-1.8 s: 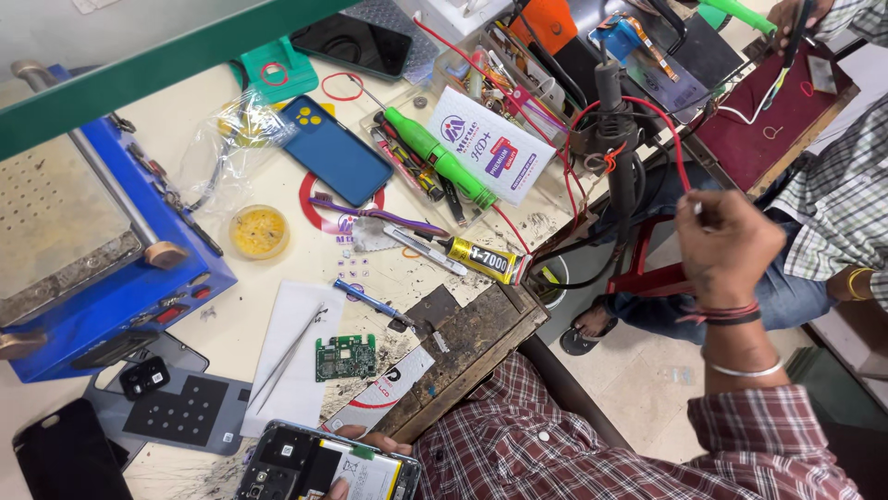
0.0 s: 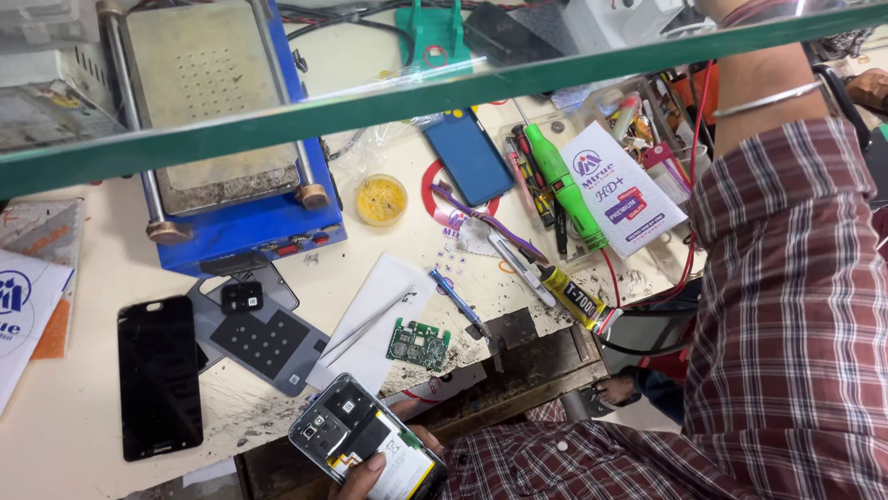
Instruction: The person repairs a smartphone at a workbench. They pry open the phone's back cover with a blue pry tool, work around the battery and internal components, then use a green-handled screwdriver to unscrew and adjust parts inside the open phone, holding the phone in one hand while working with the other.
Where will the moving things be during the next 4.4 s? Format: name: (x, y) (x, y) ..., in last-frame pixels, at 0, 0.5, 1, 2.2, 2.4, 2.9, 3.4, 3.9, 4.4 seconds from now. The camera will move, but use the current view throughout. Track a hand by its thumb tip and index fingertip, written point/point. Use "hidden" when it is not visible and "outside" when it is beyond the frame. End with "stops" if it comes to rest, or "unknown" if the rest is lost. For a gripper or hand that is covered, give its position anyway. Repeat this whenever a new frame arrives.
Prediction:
open smartphone with exposed battery: (366, 444) (356, 447) (358, 451) (414, 460) (422, 466) (424, 473) stops
green-handled tool with metal tip: (561, 183) (561, 183) (561, 183) (510, 381) (511, 379) (517, 377) (514, 383) stops
left hand: (383, 453)/(406, 401) (380, 449)/(404, 394) (382, 452)/(404, 397) (408, 455)/(440, 422) (418, 463)/(449, 429) (425, 471)/(450, 440) (428, 469)/(454, 442) stops

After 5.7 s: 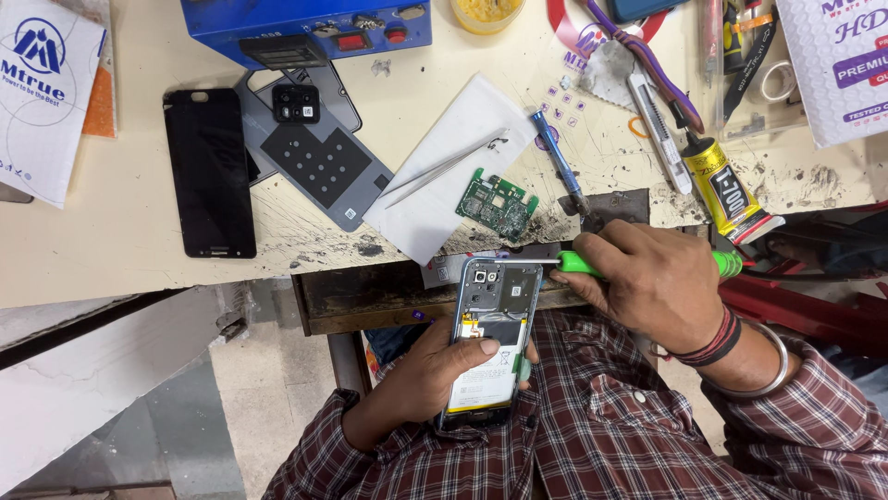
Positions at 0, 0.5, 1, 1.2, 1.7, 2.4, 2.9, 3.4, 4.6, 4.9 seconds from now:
open smartphone with exposed battery: (490, 340) (490, 340) (489, 339) (488, 339) (493, 327) (512, 250) (469, 251) (446, 264) (453, 272) (454, 275)
green-handled tool with metal tip: (579, 262) (576, 263) (571, 268) (573, 263) (580, 249) (632, 226) (607, 267) (622, 288) (603, 279) (598, 279)
left hand: (492, 338)/(525, 332) (493, 336)/(524, 328) (491, 335)/(522, 324) (490, 334)/(521, 324) (493, 323)/(522, 308) (428, 272)/(476, 233) (478, 273)/(476, 242) (471, 293)/(471, 261) (476, 303)/(477, 279) (478, 306)/(480, 287)
right hand: (564, 277)/(585, 250) (561, 278)/(584, 250) (557, 282)/(584, 256) (557, 279)/(587, 255) (561, 266)/(584, 244) (586, 257)/(575, 207) (577, 289)/(589, 246) (598, 294)/(617, 272) (584, 289)/(604, 267) (580, 290)/(598, 265)

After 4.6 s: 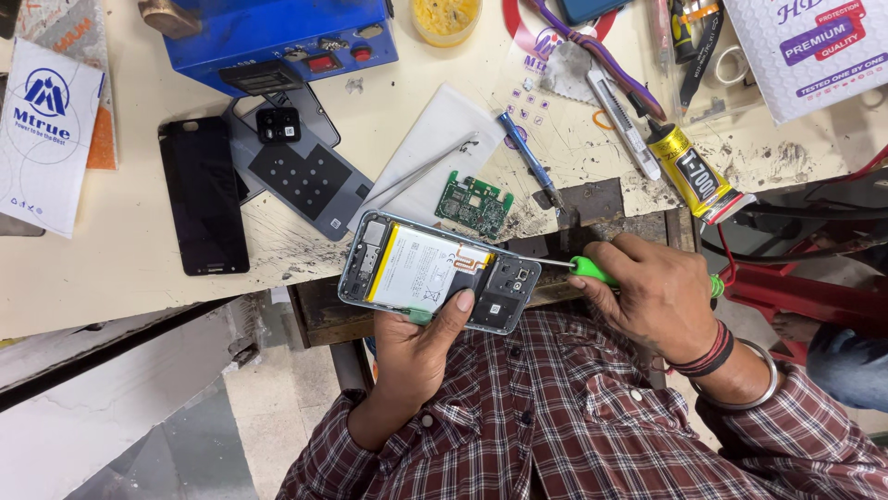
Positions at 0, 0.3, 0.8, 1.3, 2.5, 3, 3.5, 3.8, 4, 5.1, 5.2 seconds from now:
open smartphone with exposed battery: (438, 272) (440, 276) (446, 278) (451, 283) (460, 289) (467, 292) (478, 297) (481, 298) (487, 301) (473, 333) (473, 337)
green-handled tool with metal tip: (590, 269) (585, 269) (579, 268) (573, 269) (566, 268) (563, 267) (560, 262) (557, 259) (555, 256) (582, 249) (585, 253)
left hand: (463, 301)/(463, 277) (466, 304)/(466, 285) (469, 309)/(471, 286) (474, 313)/(479, 291) (482, 319)/(487, 293) (486, 323)/(490, 297) (497, 328)/(501, 308) (500, 329)/(504, 309) (503, 333)/(507, 309) (473, 362)/(487, 330) (471, 365)/(486, 336)
right hand: (572, 281)/(590, 257) (567, 282)/(584, 256) (560, 282)/(577, 253) (554, 283)/(570, 255) (547, 283)/(563, 251) (544, 283)/(560, 253) (541, 277)/(560, 252) (539, 273)/(558, 249) (536, 269)/(555, 245) (566, 263)/(582, 234) (571, 266)/(586, 238)

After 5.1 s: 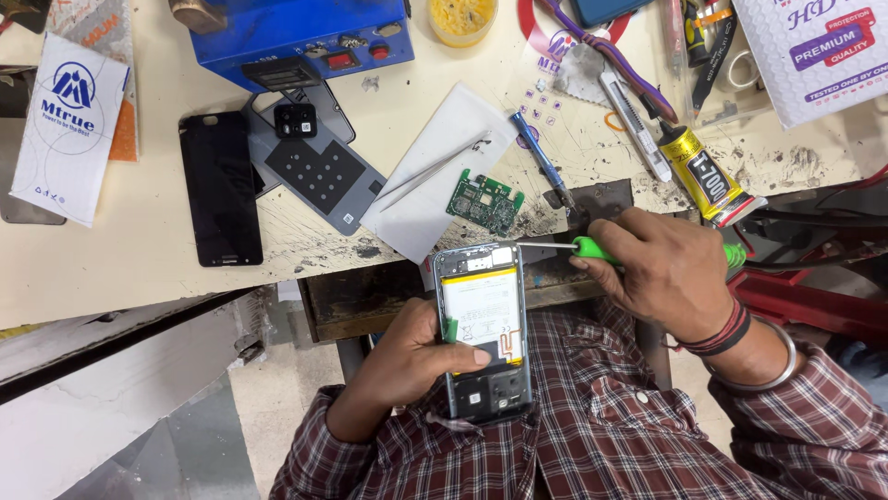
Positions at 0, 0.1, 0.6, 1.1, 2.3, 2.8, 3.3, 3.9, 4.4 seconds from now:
open smartphone with exposed battery: (481, 331) (482, 335) (487, 350) (490, 351) (497, 354) (497, 354) (499, 353) (506, 275) (482, 226)
green-handled tool with metal tip: (592, 249) (595, 253) (592, 263) (586, 264) (575, 267) (573, 268) (591, 268) (627, 241) (578, 304)
left hand: (482, 359)/(496, 329) (480, 362)/(495, 334) (480, 374)/(496, 344) (483, 377)/(499, 347) (488, 377)/(502, 351) (489, 378)/(502, 354) (494, 378)/(515, 344) (446, 331)/(459, 284) (534, 260)/(448, 193)
right hand: (576, 262)/(593, 233) (581, 266)/(597, 237) (582, 278)/(596, 248) (577, 278)/(592, 250) (565, 282)/(583, 253) (562, 284)/(582, 257) (566, 288)/(573, 260) (586, 277)/(593, 244) (536, 304)/(563, 282)

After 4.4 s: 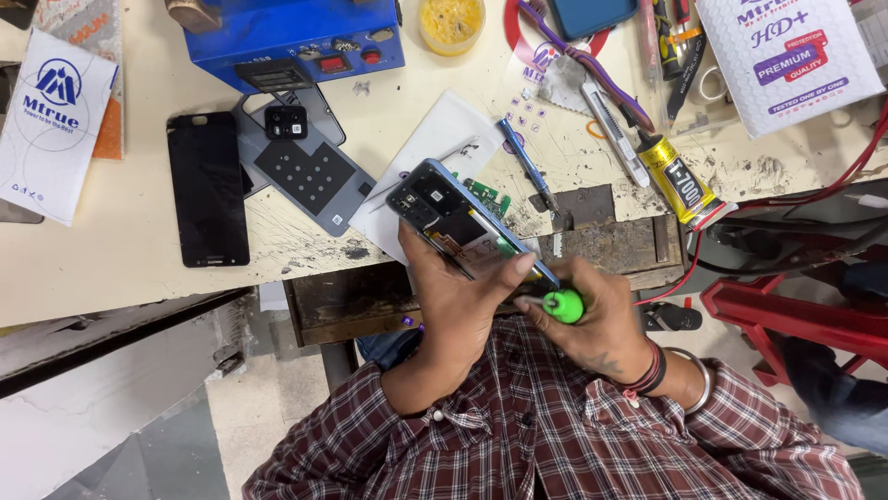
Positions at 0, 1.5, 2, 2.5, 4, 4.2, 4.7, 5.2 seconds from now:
open smartphone with exposed battery: (469, 226) (418, 239) (428, 245) (430, 248) (453, 265) (454, 268) (462, 273) (469, 274)
green-handled tool with metal tip: (562, 304) (572, 288) (570, 283) (567, 281) (558, 277) (557, 276) (555, 270) (554, 264)
left hand: (520, 259)/(436, 195) (453, 252)/(412, 224) (463, 261)/(432, 233) (464, 264)/(440, 240) (485, 282)/(473, 265) (486, 284)/(473, 266) (493, 291)/(479, 271) (500, 292)/(485, 271)
right hand: (521, 304)/(547, 283) (557, 294)/(568, 274) (554, 290)/(567, 269) (551, 288)/(565, 267) (544, 284)/(556, 262) (542, 283)/(554, 262) (539, 279)/(552, 258) (539, 272)/(552, 251)

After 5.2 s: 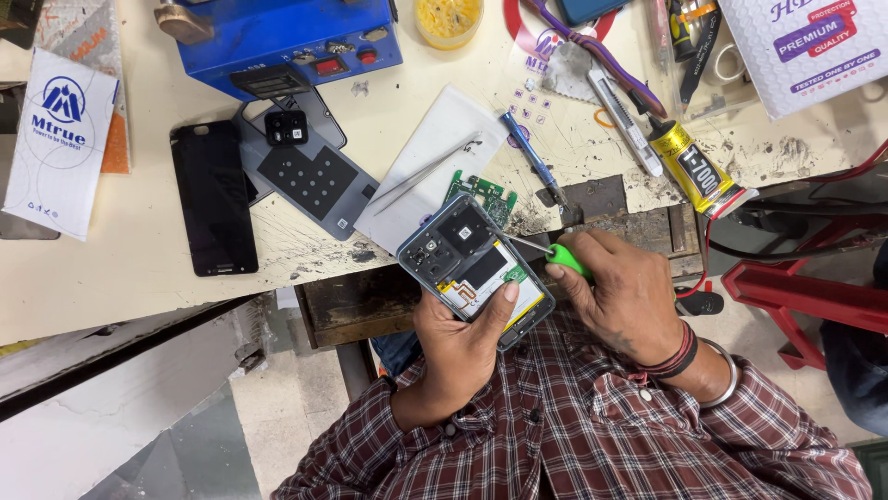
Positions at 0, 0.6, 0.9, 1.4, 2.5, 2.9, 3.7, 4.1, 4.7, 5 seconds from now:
open smartphone with exposed battery: (476, 271) (479, 277) (484, 280) (485, 283) (461, 270) (420, 239) (232, 40) outside outside outside
green-handled tool with metal tip: (563, 258) (558, 251) (558, 246) (560, 242) (546, 258) (504, 225) (316, 13) outside outside outside
left hand: (508, 289)/(492, 268) (511, 297)/(496, 275) (514, 298)/(503, 280) (516, 303)/(507, 286) (494, 287)/(479, 269) (455, 254)/(438, 234) (268, 45)/(261, 37) outside outside outside
right hand: (548, 267)/(562, 245) (541, 259)/(557, 237) (541, 254)/(555, 234) (541, 249)/(556, 230) (529, 267)/(543, 249) (488, 232)/(502, 218) (284, 9)/(318, 13) outside outside outside

